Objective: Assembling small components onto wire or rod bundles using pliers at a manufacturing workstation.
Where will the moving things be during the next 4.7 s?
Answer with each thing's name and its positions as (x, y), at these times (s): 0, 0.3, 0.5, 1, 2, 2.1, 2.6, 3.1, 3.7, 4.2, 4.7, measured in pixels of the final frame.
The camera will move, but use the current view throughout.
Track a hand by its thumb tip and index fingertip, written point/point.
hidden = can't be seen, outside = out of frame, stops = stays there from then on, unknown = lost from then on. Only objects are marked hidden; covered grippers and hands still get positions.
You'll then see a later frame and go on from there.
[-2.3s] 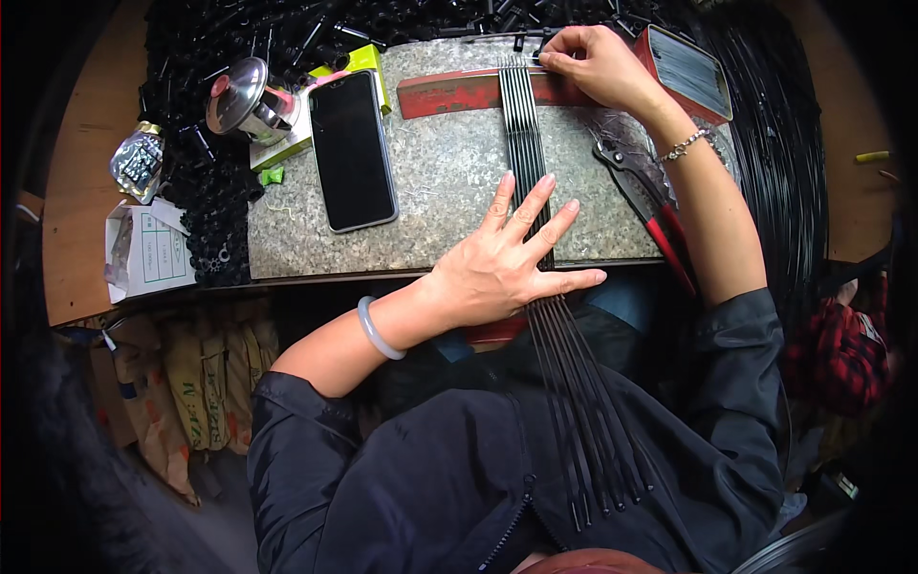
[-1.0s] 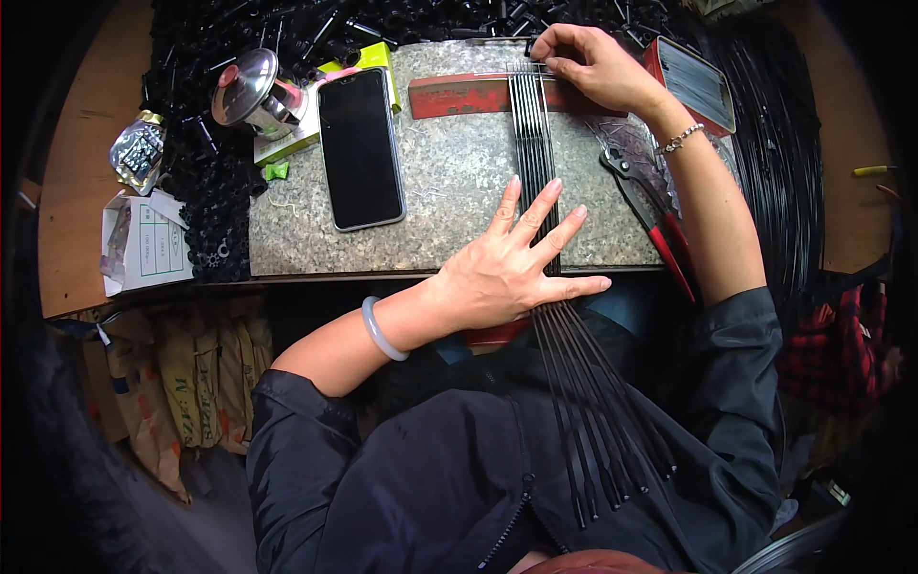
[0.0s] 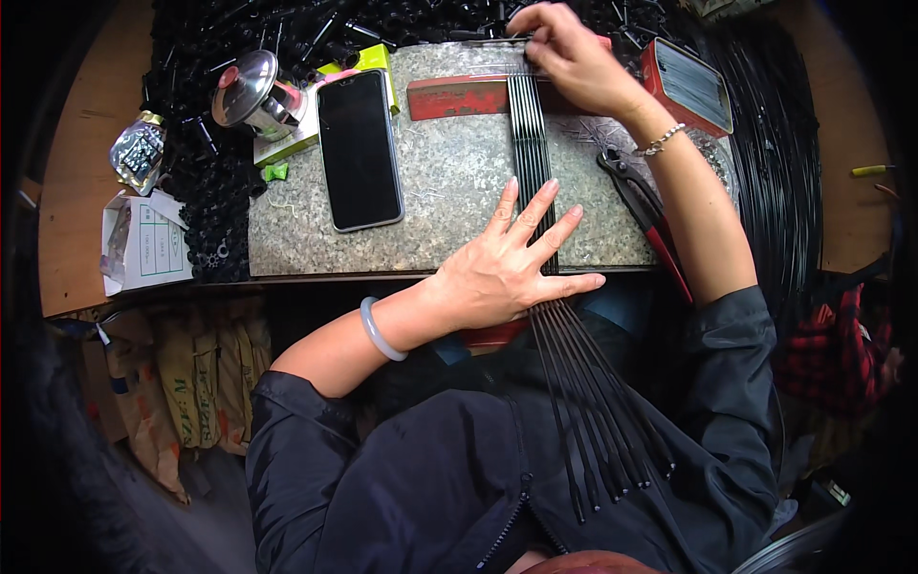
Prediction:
bundle of black umbrella ribs: (545, 293) (544, 292) (542, 291) (542, 289) (608, 341) (598, 363) (615, 388) (610, 366) (613, 364) (607, 376) (603, 363)
red-handled awl: (505, 40) (553, 42) (557, 32) (637, 15) (581, 49) stops
thin silver wire: hidden hidden hidden hidden hidden hidden (708, 395) (698, 400) (681, 411) (643, 416) (603, 391)
right hand: (541, 44)/(528, 29) (589, 49)/(588, 32) (590, 33)/(600, 27) outside (742, 81)/(741, 75) (764, 205)/(771, 195) (724, 391)/(739, 406) (713, 397)/(731, 410) (694, 402)/(710, 413) (687, 400)/(702, 415) (615, 453)/(663, 434)

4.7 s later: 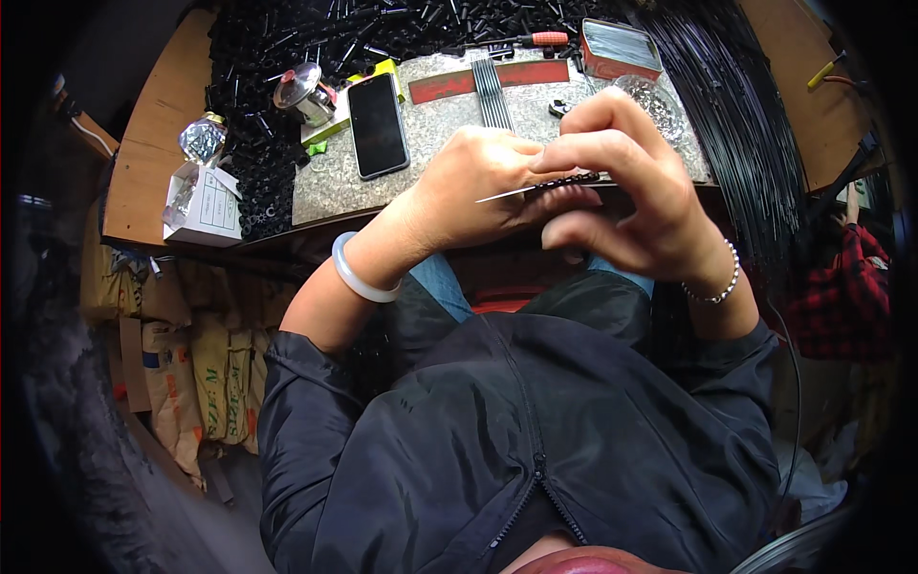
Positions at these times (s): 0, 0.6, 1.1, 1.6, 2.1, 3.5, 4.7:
bundle of black umbrella ribs: (525, 172) (565, 208) (627, 264) (550, 269) (538, 293) (547, 291) (531, 360)
thin silver wire: hidden hidden hidden hidden hidden (559, 206) (548, 228)
thin silver wire: (528, 188) hidden hidden hidden hidden (568, 209) (544, 250)
left hand: (578, 212)/(568, 179) (520, 192)/(528, 124) (453, 245)/(454, 247) (552, 286)/(617, 240) (553, 243)/(618, 189) (472, 49)/(448, 37) (472, 215)/(497, 218)
right hand: (554, 241)/(547, 156) (554, 192)/(568, 207) (627, 394)/(606, 325) (510, 251)/(502, 248) (544, 271)/(508, 260) (554, 220)/(528, 236) (535, 274)/(526, 277)

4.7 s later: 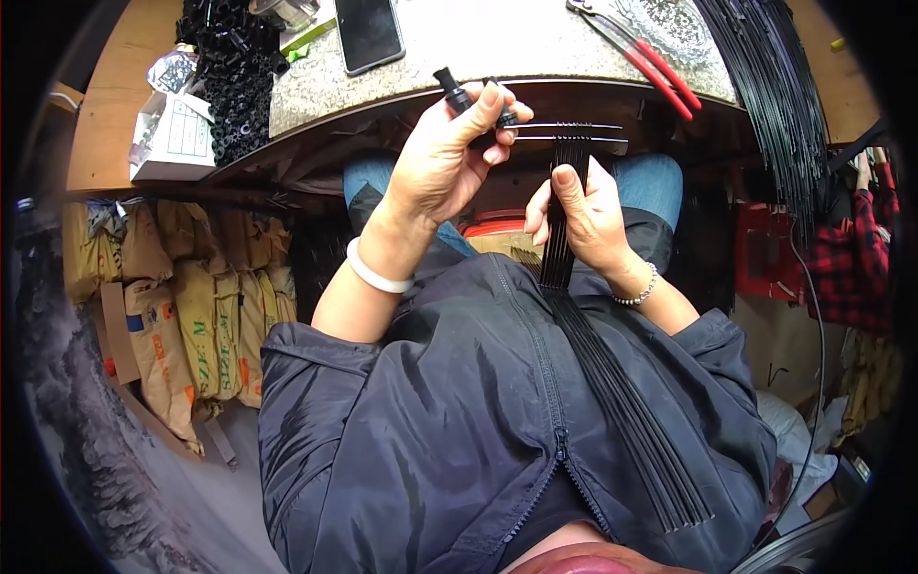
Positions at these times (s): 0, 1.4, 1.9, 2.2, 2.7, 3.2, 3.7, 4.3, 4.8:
black plastic runner sleeve: (501, 112) (528, 113) (529, 115) (527, 114) (529, 117) (533, 115) stops
black plastic stepped top cap: (456, 96) (468, 109) (447, 135) (458, 138) (465, 127) (475, 122) (472, 120) (464, 149) (508, 54)
thin silver wire: (568, 125) (561, 122) (577, 126) (570, 127) (565, 123) (563, 119) (558, 120) (563, 111) (546, 120)
left hand: (487, 86)/(516, 96) (529, 110)/(545, 114) (508, 130)/(530, 109) (535, 144)/(530, 107) (524, 143)/(533, 121) (526, 140)/(534, 133) (527, 142)/(535, 138) (519, 131)/(512, 116) (508, 42)/(538, 50)
right hand: (562, 164)/(547, 173) (552, 166)/(525, 165) (544, 167)/(523, 159) (551, 168)/(525, 163) (562, 158)/(521, 173) (575, 149)/(519, 188) (570, 143)/(520, 209) (570, 138)/(532, 198) (566, 141)/(530, 201)

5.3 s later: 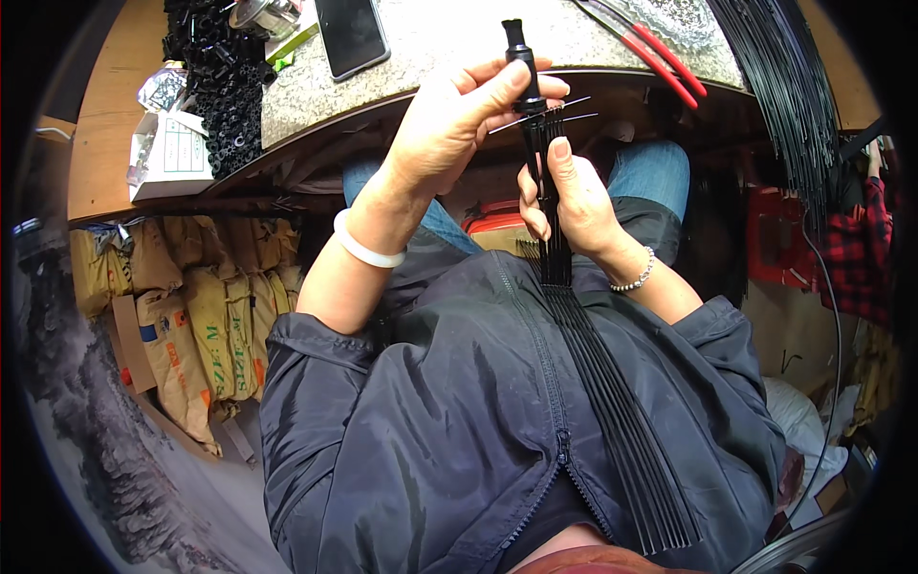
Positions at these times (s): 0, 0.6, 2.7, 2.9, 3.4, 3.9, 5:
bundle of black umbrella ribs: (555, 270) (557, 269) (535, 126) (528, 120) (500, 159) stops
black plastic stepped top cap: (522, 66) (521, 70) (493, 10) (506, 50) (502, 29) (489, 35) (465, 38)
thin silver wire: (541, 113) (546, 116) hidden hidden (554, 86) (536, 80) (509, 73)
thin silver wire: (562, 121) (567, 122) hidden hidden (580, 104) hidden hidden
left hand: (517, 63)/(546, 63) (530, 87)/(554, 95) (472, 42)/(521, 47) (444, 65)/(490, 39) (512, 86)/(500, 60) (490, 88)/(487, 61) (496, 88)/(472, 50)
right hand: (561, 136)/(526, 196) (569, 138)/(528, 199) (530, 98)/(509, 139) (552, 87)/(505, 139) (526, 115)/(509, 107) (519, 109)/(503, 111) (503, 103)/(496, 88)

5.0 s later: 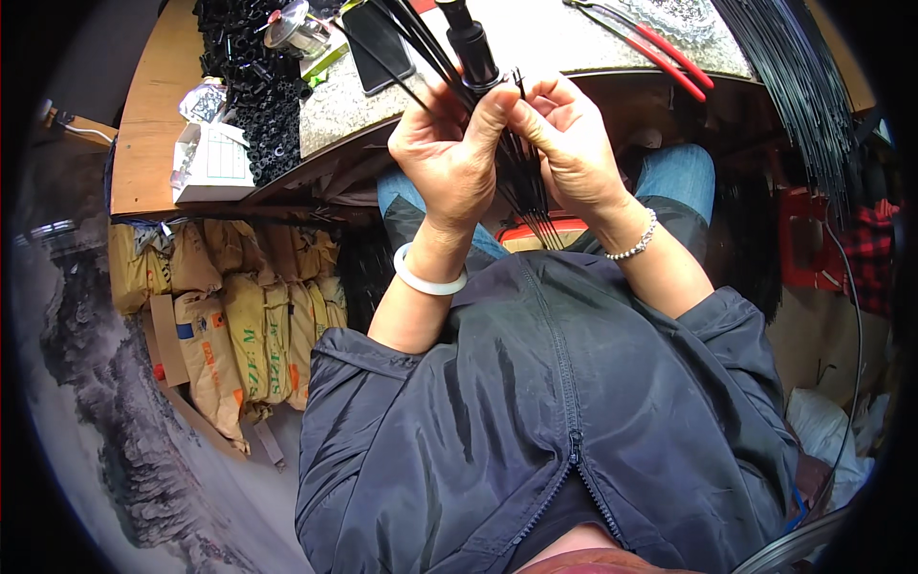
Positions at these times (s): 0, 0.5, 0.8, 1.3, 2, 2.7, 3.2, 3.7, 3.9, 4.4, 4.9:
bundle of black umbrella ribs: (509, 151) (504, 148) (505, 145) (504, 141) (453, 110) (474, 122) (479, 122) (427, 117) (427, 114) (422, 122) (430, 116)
red-handled pliers: (641, 33) (641, 33) (641, 33) (641, 33) (641, 33) (641, 33) (641, 33) (627, 29) (625, 30) (650, 104) (614, 98)
black plastic stepped top cap: (472, 49) (473, 50) (471, 50) (475, 57) (403, 59) (462, 62) (471, 67) (377, 61) (380, 58) (375, 70) (389, 55)
thin silver wire: (514, 77) (509, 83) (517, 82) (507, 92) (451, 90) (498, 104) (507, 105) (454, 91) (455, 90) (442, 95) (443, 80)
left hand: (501, 90)/(478, 59) (497, 95)/(485, 65) (487, 102)/(476, 61) (483, 110)/(491, 66) (503, 74)/(510, 50) (528, 102)/(531, 91) (530, 87)/(535, 59) (478, 71)/(491, 47) (476, 69)/(492, 73) (468, 77)/(472, 120) (470, 75)/(476, 55)
right hand: (512, 105)/(506, 93) (511, 111)/(505, 95) (524, 116)/(519, 111) (519, 96)/(502, 105) (476, 182)/(484, 134) (510, 122)/(509, 102) (543, 102)/(541, 123) (649, 56)/(660, 46) (662, 49)/(670, 47) (691, 126)/(662, 160) (645, 174)/(636, 143)

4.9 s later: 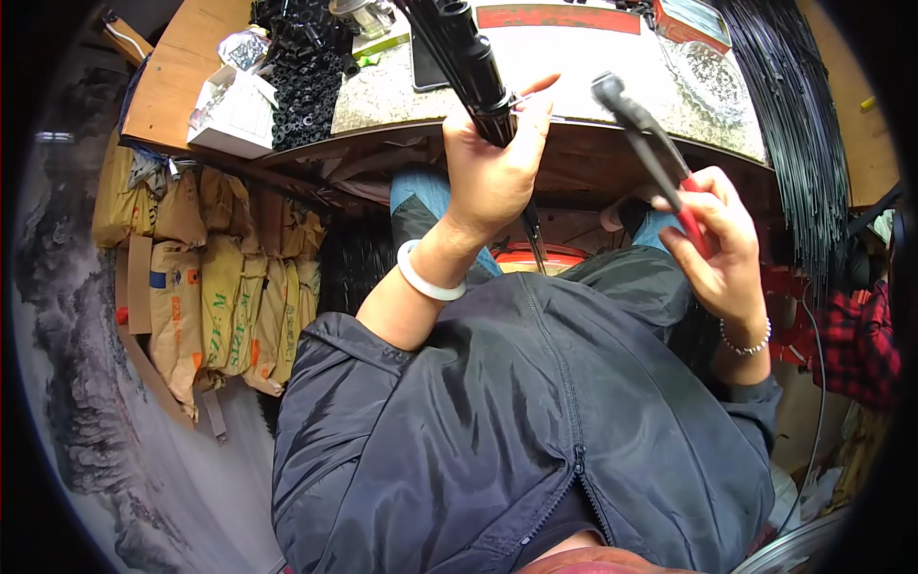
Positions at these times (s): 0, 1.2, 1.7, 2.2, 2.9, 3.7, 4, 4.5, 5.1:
bundle of black umbrella ribs: (495, 129) (503, 155) (504, 150) (501, 150) (506, 149) (474, 132) (502, 144) (506, 144) (513, 152)
red-handled pliers: (660, 161) (610, 244) (610, 216) (605, 197) (604, 189) (627, 215) (601, 198) (606, 185) (618, 198)
black plastic stepped top cap: (475, 60) (489, 79) (494, 76) (489, 82) (498, 80) (441, 62) (492, 74) (500, 71) (519, 92)
thin silver wire: (516, 100) (529, 136) (529, 134) (524, 130) (532, 125) (485, 106) (523, 123) (530, 121) (539, 137)
left hand: (544, 104)/(552, 88) (563, 134)/(571, 91) (560, 126)/(566, 89) (556, 125)/(553, 89) (557, 129)/(552, 139) (535, 109)/(527, 140) (556, 125)/(560, 105) (546, 132)/(548, 132) (571, 135)/(576, 134)
right hand: (667, 230)/(667, 203) (647, 362)/(625, 306) (635, 290)/(629, 200) (646, 254)/(621, 192) (650, 243)/(630, 185) (639, 280)/(628, 265) (634, 252)/(616, 200) (649, 244)/(636, 192) (658, 248)/(666, 192)

